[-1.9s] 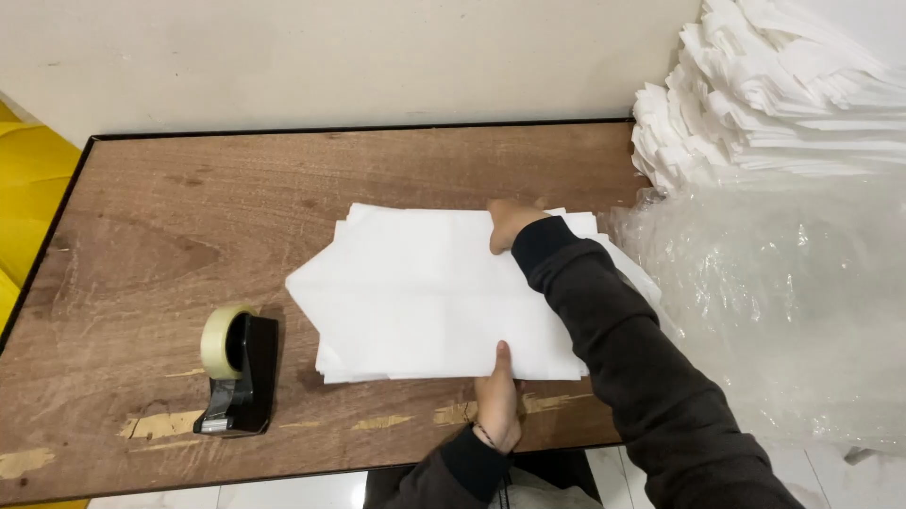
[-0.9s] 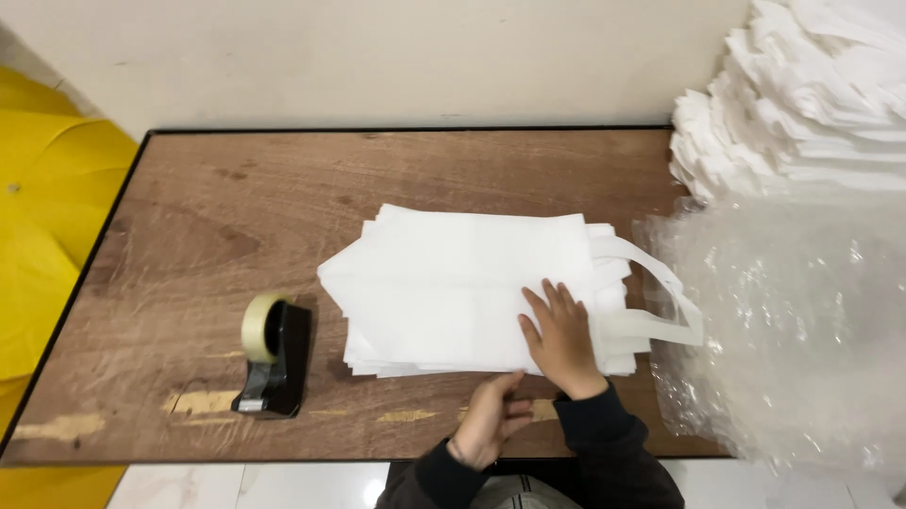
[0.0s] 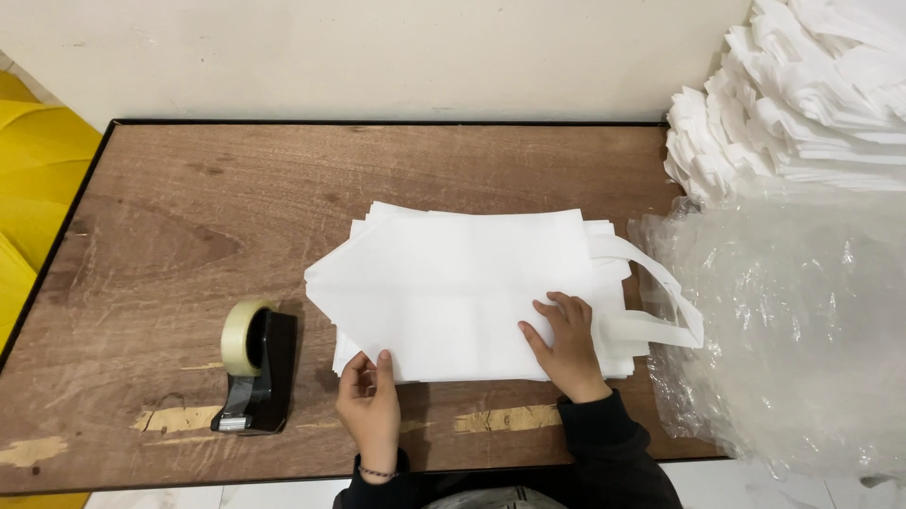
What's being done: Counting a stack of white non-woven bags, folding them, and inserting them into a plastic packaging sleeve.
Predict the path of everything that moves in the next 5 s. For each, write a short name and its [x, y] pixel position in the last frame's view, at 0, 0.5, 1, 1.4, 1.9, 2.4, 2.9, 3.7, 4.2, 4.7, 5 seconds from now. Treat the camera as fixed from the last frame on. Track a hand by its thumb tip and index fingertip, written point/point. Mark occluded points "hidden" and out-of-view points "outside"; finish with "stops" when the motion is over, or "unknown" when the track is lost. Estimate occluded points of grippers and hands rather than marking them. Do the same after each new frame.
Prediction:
stack of white non-woven bags: [473, 296] [474, 298] [477, 296] [484, 297] stops
left hand: [384, 357]/[372, 355] [437, 361]/[416, 338] [524, 381]/[548, 349] [557, 380]/[587, 338] [557, 383]/[566, 324] [542, 360]/[521, 325] [391, 333]/[354, 319] [468, 346]/[470, 331] [557, 382]/[581, 343] [573, 370]/[582, 331] [585, 390]/[573, 332]
right hand: [524, 328]/[533, 306] [526, 329]/[536, 309] [538, 334]/[537, 312] [547, 346]/[544, 341] [562, 359]/[550, 327] [582, 342]/[577, 314] [580, 343]/[575, 312] [580, 343]/[572, 317] [573, 340]/[567, 307] [590, 351]/[583, 321] [577, 338]/[573, 307]

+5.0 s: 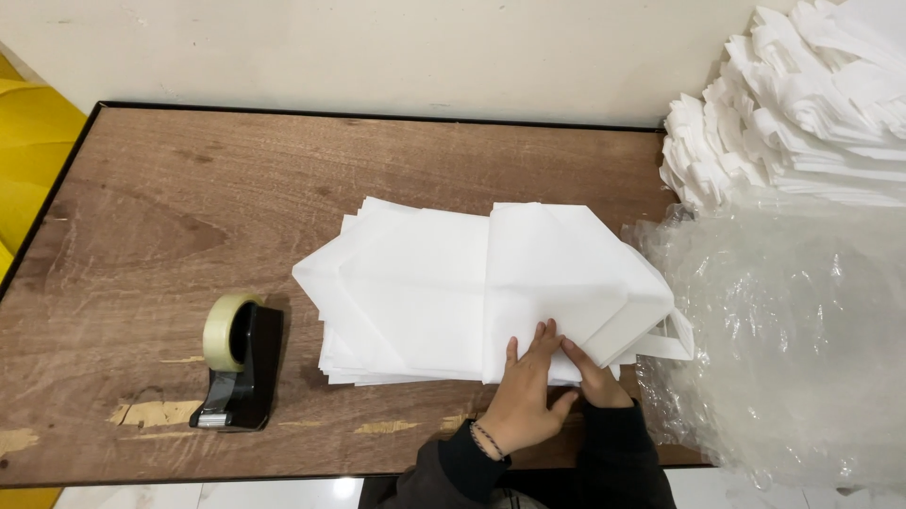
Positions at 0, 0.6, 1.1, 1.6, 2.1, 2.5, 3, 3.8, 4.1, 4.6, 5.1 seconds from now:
left hand: [572, 393]/[563, 335] [428, 316]/[426, 300] [376, 327]/[351, 306] [414, 334]/[392, 314] [413, 338]/[398, 321] [482, 348]/[474, 322] [541, 384]/[571, 338] [551, 396]/[582, 368] [534, 365]/[537, 347] [365, 334]/[312, 324] [379, 337]/[354, 325]
right hand: [566, 341]/[563, 309] [574, 340]/[565, 334] [573, 339]/[561, 333] [574, 338]/[567, 331] [577, 339]/[562, 335] [578, 340]/[568, 333] [577, 344]/[567, 323] [580, 335]/[573, 324] stops

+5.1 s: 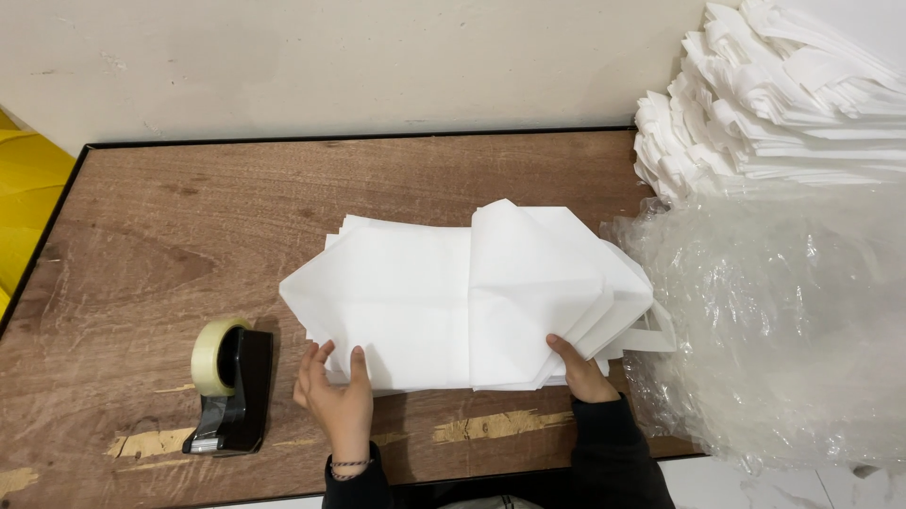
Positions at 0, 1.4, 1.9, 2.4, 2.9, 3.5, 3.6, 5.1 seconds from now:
left hand: [359, 354]/[335, 343] [403, 354]/[382, 337] [449, 373]/[435, 346] [524, 392]/[551, 348] [544, 368]/[562, 341] [538, 373]/[554, 345] [515, 389]/[529, 342] [550, 385]/[516, 330]
right hand: [551, 335]/[555, 329] [548, 336]/[553, 332] [548, 336]/[555, 334] [549, 335]/[545, 322] [552, 335]/[548, 307] [550, 341]/[543, 318] [551, 342]/[543, 320] [548, 349]/[550, 315]

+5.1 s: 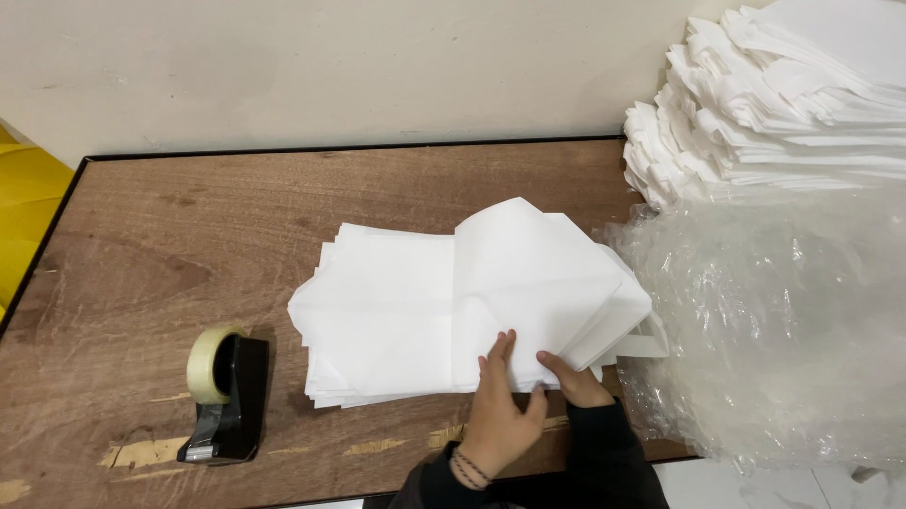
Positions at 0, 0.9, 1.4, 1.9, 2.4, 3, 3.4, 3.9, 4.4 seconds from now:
left hand: [542, 386]/[508, 332] [360, 366]/[301, 363] [373, 363]/[352, 357] [376, 360]/[368, 349] [452, 372]/[439, 342] [535, 384]/[541, 345] [546, 399]/[547, 342] [502, 372]/[509, 353] [368, 355]/[318, 347]
right hand: [541, 352]/[542, 319] [543, 350]/[547, 322] [543, 352]/[544, 325] [544, 351]/[546, 322] [544, 352]/[546, 322] [549, 355]/[538, 325] [549, 347]/[543, 321] [553, 343]/[549, 331] [550, 345]/[547, 337]

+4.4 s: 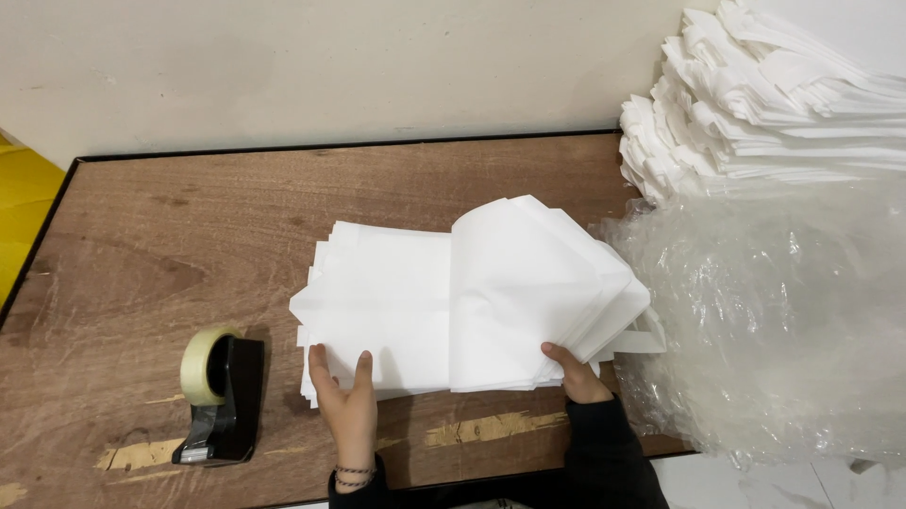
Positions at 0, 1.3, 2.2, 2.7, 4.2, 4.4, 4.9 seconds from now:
left hand: [362, 356]/[312, 348] [393, 362]/[380, 346] [513, 388]/[532, 372] [521, 393]/[532, 390] [346, 364]/[337, 361] [372, 367]/[366, 363] [438, 372]/[438, 382]

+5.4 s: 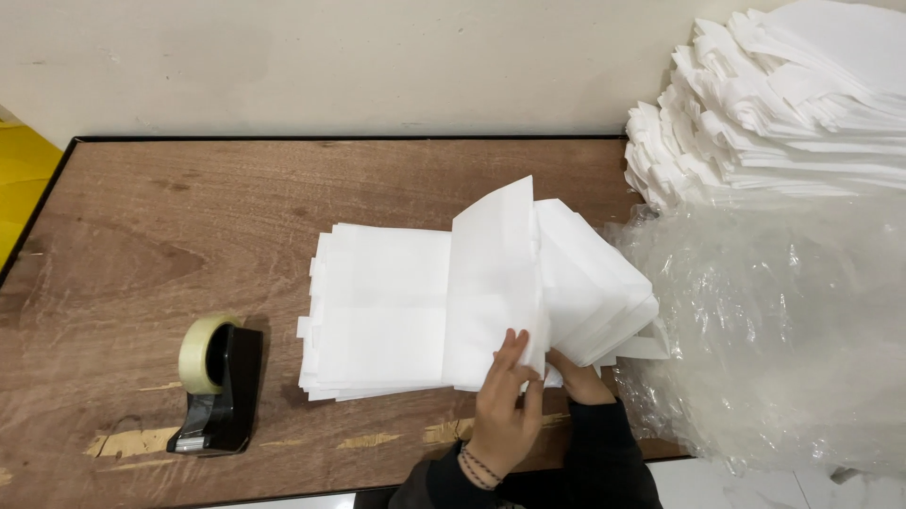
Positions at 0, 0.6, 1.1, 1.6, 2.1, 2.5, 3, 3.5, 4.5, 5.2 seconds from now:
left hand: [534, 379]/[541, 384] [539, 383]/[550, 366] [485, 363]/[477, 338] [360, 356]/[315, 353] [347, 353]/[334, 350] [424, 359]/[405, 332] [516, 385]/[530, 361] [542, 392]/[540, 325] [336, 352]/[312, 341] [332, 349]/[313, 361]
right hand: [541, 346]/[536, 322] [575, 351]/[558, 330] [548, 352]/[539, 346] [549, 354]/[539, 345] [545, 350]/[538, 344] [543, 351]/[535, 340] [546, 352]/[535, 338] [555, 343]/[545, 322] [541, 350]/[533, 326] [540, 351]/[530, 332]

